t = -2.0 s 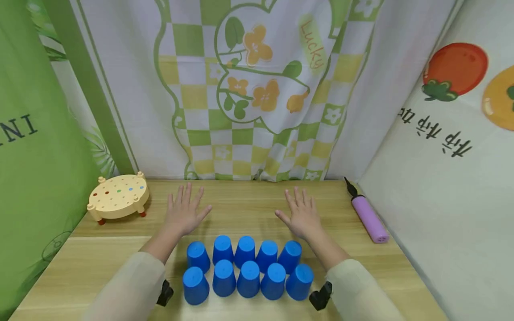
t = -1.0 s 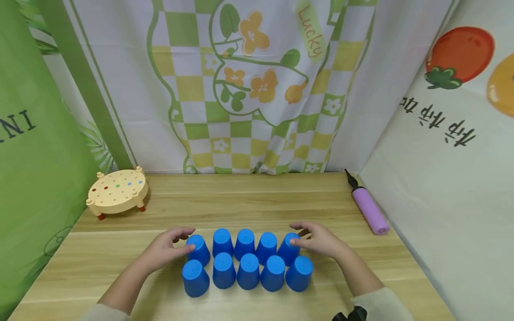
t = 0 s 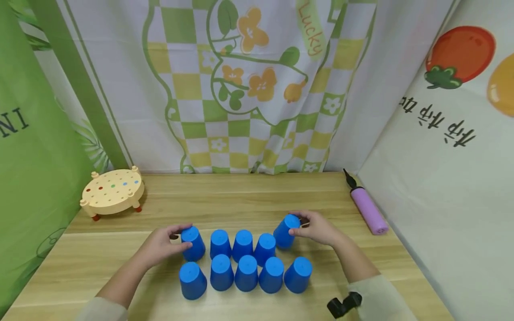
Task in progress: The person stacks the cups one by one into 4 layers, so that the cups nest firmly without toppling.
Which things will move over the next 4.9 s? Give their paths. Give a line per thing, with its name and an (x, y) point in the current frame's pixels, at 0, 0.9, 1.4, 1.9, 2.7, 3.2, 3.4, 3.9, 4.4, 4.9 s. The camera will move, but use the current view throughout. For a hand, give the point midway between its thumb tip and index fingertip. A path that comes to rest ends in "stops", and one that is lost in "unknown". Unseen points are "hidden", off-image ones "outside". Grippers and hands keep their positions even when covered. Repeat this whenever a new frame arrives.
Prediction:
blue plastic cup: (193, 243) (231, 215) stops
blue plastic cup: (220, 243) (220, 243) (220, 243) (220, 243) (221, 243) (221, 243) (221, 244) (219, 244) (207, 216) (210, 215)
blue plastic cup: (265, 247) (265, 247) (265, 247) (265, 247) (265, 248) (274, 220) stops
blue plastic cup: (286, 231) (252, 214) stops
left hand: (198, 231) (235, 206) (237, 206) (228, 202) (226, 235) (226, 236) (226, 235) (222, 234) (210, 205) (213, 204)
right hand: (291, 222) (255, 204) (251, 204) (258, 201) (268, 240) (278, 212) (277, 207) stops

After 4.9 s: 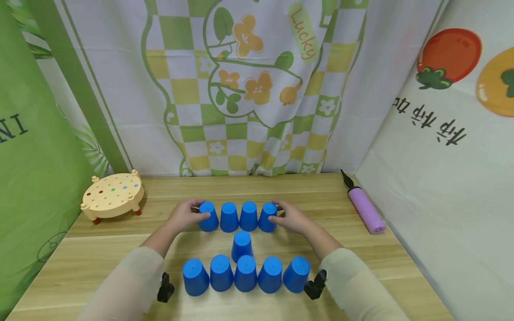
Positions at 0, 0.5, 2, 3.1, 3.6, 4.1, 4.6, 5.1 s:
blue plastic cup: (242, 244) (242, 244) (242, 244) (242, 244) (242, 244) (240, 244) (239, 223) (239, 194)
blue plastic cup: (195, 277) (195, 277) (198, 210) (216, 198) stops
blue plastic cup: (296, 275) (296, 275) (286, 214) (262, 198) stops
left hand: (212, 206) (209, 207) (200, 205) (220, 191) (218, 193) (210, 206) (226, 260) (229, 264)
right hand: (274, 208) (279, 208) (293, 209) (269, 190) (252, 211) (242, 237) (243, 211) (243, 184)

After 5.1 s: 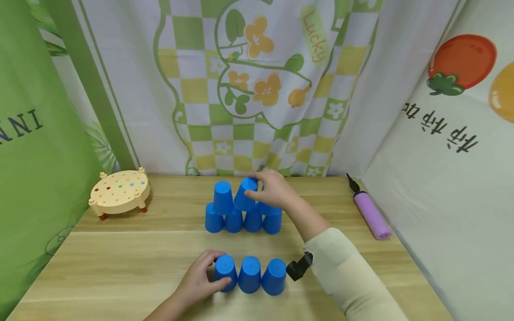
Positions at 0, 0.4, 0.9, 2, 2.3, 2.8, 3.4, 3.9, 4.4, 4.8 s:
blue plastic cup: (226, 273) (226, 274) (226, 274) (229, 173) (232, 173) stops
blue plastic cup: (274, 276) (274, 276) (274, 276) (274, 276) (274, 276) (276, 277) (290, 214) (264, 175) stops
left hand: (234, 265) (234, 265) (234, 265) (231, 165) (236, 164) (238, 164) (238, 165) (227, 171) (247, 239) (258, 270)
right hand: (250, 185) (249, 189) (248, 188) (285, 256) (284, 269) (279, 273) (294, 212) (270, 174) stops

